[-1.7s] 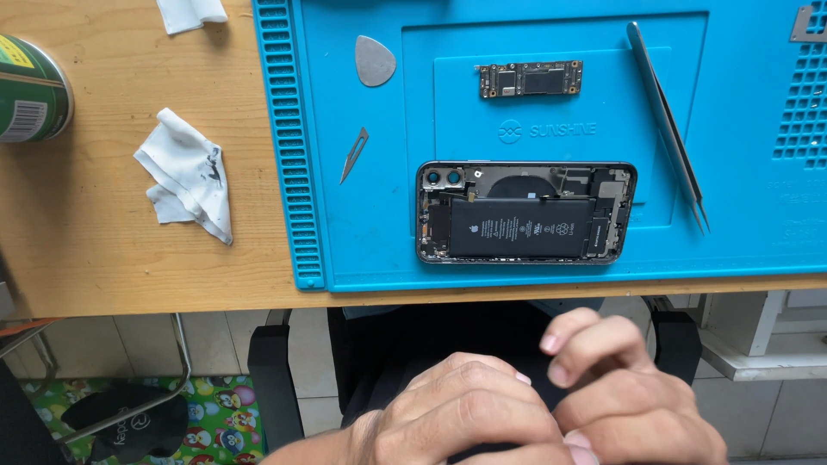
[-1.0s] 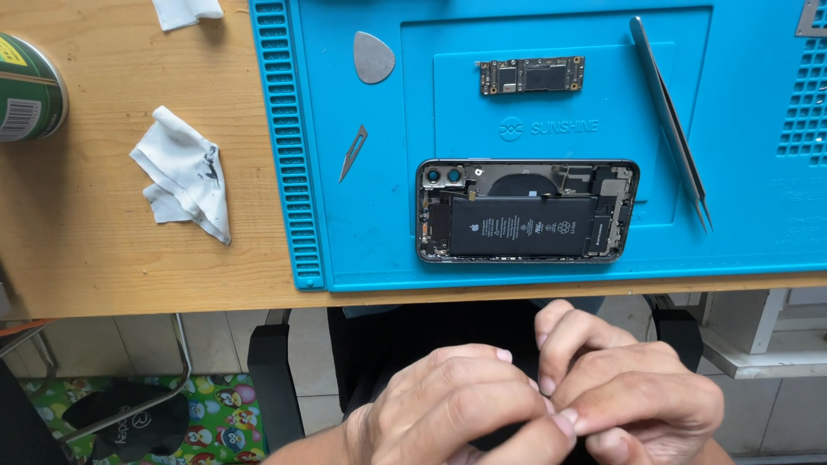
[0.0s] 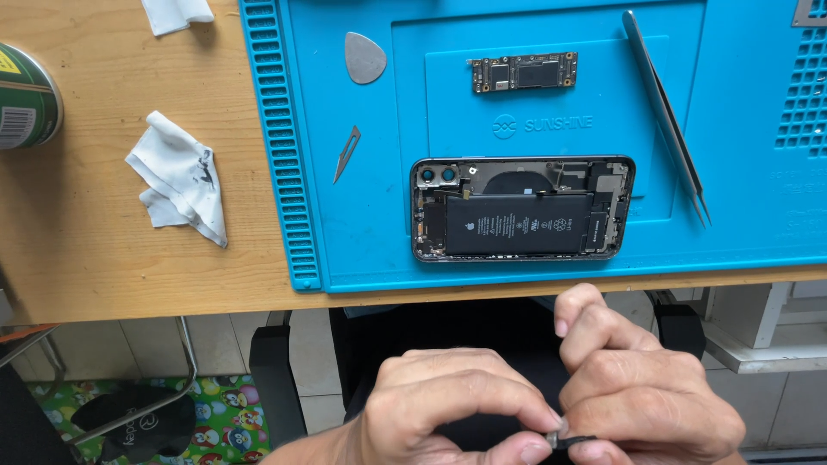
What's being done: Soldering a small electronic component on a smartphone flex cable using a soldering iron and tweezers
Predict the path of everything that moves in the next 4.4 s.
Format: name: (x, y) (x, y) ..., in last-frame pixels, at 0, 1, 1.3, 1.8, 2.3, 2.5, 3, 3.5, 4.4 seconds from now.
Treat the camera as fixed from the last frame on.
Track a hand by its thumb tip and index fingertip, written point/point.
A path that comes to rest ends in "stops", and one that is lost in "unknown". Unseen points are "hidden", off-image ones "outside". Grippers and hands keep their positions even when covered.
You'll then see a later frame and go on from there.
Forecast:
small black flex cable: (571, 440) (568, 436) (579, 430) (577, 371) (488, 341) (342, 263) (306, 235) (389, 224) (435, 234)
open phone body with battery: (522, 208) (522, 208) (522, 208) (522, 208) (522, 208) (522, 208) (622, 237) outside outside
left hand: (551, 445)/(553, 420) (543, 420)/(550, 416) (541, 415)/(547, 409) (542, 395)/(528, 371) (449, 333)/(449, 333) (340, 272)/(322, 275) (312, 232)/(314, 231) (382, 235)/(381, 222) (423, 255)/(424, 251)
right hand: (578, 451)/(568, 432) (627, 433)/(589, 425) (583, 438)/(554, 402) (560, 377)/(543, 373) (542, 341)/(543, 287) (509, 274)/(529, 193) (574, 277)/(641, 187) outside outside

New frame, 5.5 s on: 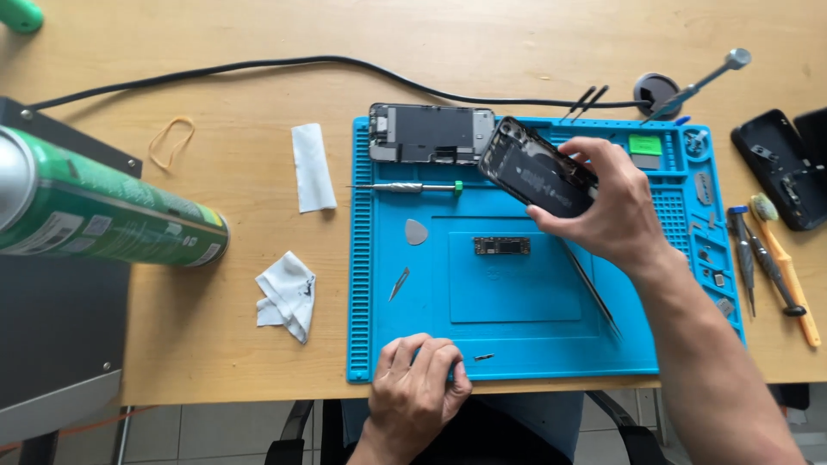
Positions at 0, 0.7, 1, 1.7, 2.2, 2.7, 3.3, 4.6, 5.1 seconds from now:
small black flex cable: (479, 358) hidden hidden (480, 351) (471, 353) (419, 352) (427, 322) (401, 342) (414, 354)
open phone body with battery: (543, 172) (596, 180) (573, 182) (543, 200) stops
metal tweezers: (591, 287) (591, 287) (561, 245) (302, 315) (293, 321) (267, 359) (278, 351) stops
left hand: (461, 361)/(457, 359) (534, 328)/(561, 300) (616, 289)/(607, 289) (293, 331)/(292, 318) (293, 370)/(283, 351) outside/(186, 443) unknown
right hand: (533, 213)/(563, 151) (595, 223)/(608, 155) (574, 222)/(578, 157) (554, 261)/(558, 219) (471, 356)/(465, 345) (421, 349)/(415, 338) (425, 319)/(404, 307) (409, 351)/(412, 338) (450, 359)/(438, 340)

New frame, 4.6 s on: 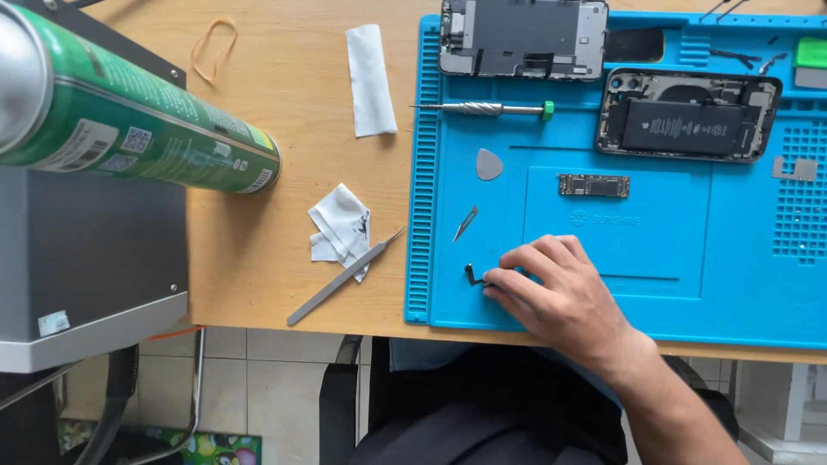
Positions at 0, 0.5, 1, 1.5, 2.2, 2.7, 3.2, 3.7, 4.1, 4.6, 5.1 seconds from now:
small black flex cable: (477, 279) (491, 293) (491, 293) (491, 293) (495, 291) (569, 421) (584, 443) (598, 446) (602, 452) (591, 452) (591, 451)
black soldering iron: hidden hidden outside (597, 437) (761, 378) (696, 411) hidden hidden hidden hidden hidden
right hand: (486, 289)/(491, 276) (529, 300)/(519, 280) (482, 386)/(474, 379) (583, 412)/(553, 394) (762, 381)/(722, 349) (574, 441)/(609, 440) (610, 456)/(602, 443) (613, 441)/(615, 438) (618, 456)/(619, 453) (598, 456)/outside (594, 454)/outside

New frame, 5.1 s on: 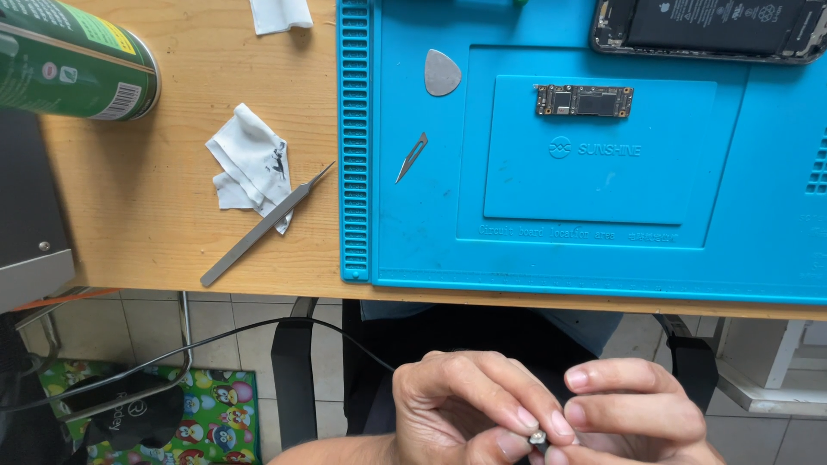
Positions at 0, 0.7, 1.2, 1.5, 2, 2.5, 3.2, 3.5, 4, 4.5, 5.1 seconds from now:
small black flex cable: (540, 442) (545, 433) (569, 387) (574, 377) (468, 243) stops
metal tweezers: (266, 225) (266, 225) (266, 225) (266, 225) (266, 225) (274, 219) (282, 313) (324, 330) (266, 323) (326, 310) (333, 305)
black soldering iron: hidden hidden (663, 345) (670, 337) (670, 325) (663, 330) (593, 334) (561, 338) (558, 332) (540, 326) (526, 314)
left hand: (524, 437)/(528, 426) (526, 427)/(528, 419) (532, 402)/(530, 396) (531, 390)/(534, 380) (451, 261)/(442, 266) (268, 237)/(240, 216) (270, 429)/(280, 333) (356, 457)/(348, 380) (236, 324)/(295, 303) (354, 287)/(342, 283) (360, 275)/(347, 269)
right hand: (546, 440)/(558, 458) (540, 431)/(560, 438) (572, 401)/(614, 379) (572, 389)/(619, 358) (609, 327)/(645, 284) (661, 339)/(676, 301) (598, 341)/(601, 311) (542, 319)/(545, 291) (537, 316)/(538, 290) (523, 304)/(518, 289) (514, 300)/(509, 284)

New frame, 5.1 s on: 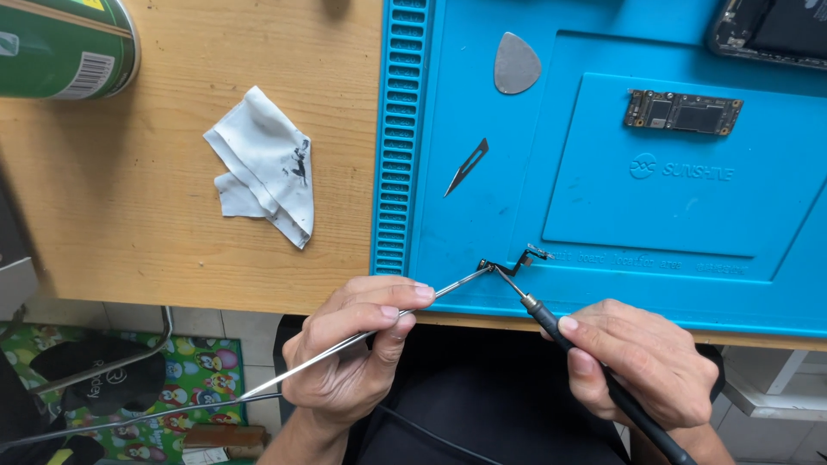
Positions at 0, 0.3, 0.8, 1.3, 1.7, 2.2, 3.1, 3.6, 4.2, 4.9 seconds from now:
black soldering iron: (588, 362) (585, 361) (584, 362) (581, 362) (577, 366) (567, 361) stops
right hand: (575, 345)/(566, 322) (568, 342)/(564, 323) (568, 344)/(564, 324) (559, 342)/(559, 326) (549, 353)/(557, 337) (539, 340)/(541, 333) stops

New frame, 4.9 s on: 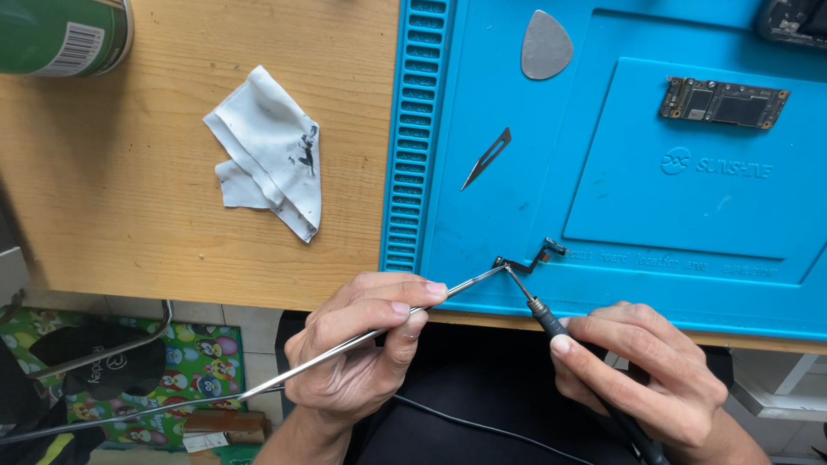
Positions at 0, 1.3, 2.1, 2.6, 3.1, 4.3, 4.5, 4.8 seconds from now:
small black flex cable: (531, 264) (531, 264) (531, 264) (531, 264) (525, 273) (534, 289) (537, 298) (548, 298)
metal tweezers: (371, 333) (371, 335) (372, 342) (373, 340) (367, 345) (286, 167) (270, 195) (270, 195)
black soldering iron: (584, 366) (586, 366) (589, 369) (607, 371) (606, 287) (629, 291) (636, 295) (716, 314)
left hand: (417, 317)/(402, 313) (418, 318)/(400, 314) (416, 329)/(401, 320) (418, 328)/(401, 318) (412, 327)/(390, 323) (312, 220)/(280, 188) (462, 305)/(451, 273) (509, 308)/(507, 291)
right hand: (554, 345)/(560, 336) (558, 347)/(563, 339) (560, 344)/(564, 341) (587, 348)/(593, 343) (519, 292)/(566, 306) (549, 292)/(588, 315) (552, 299)/(592, 322) (605, 312)/(653, 335)

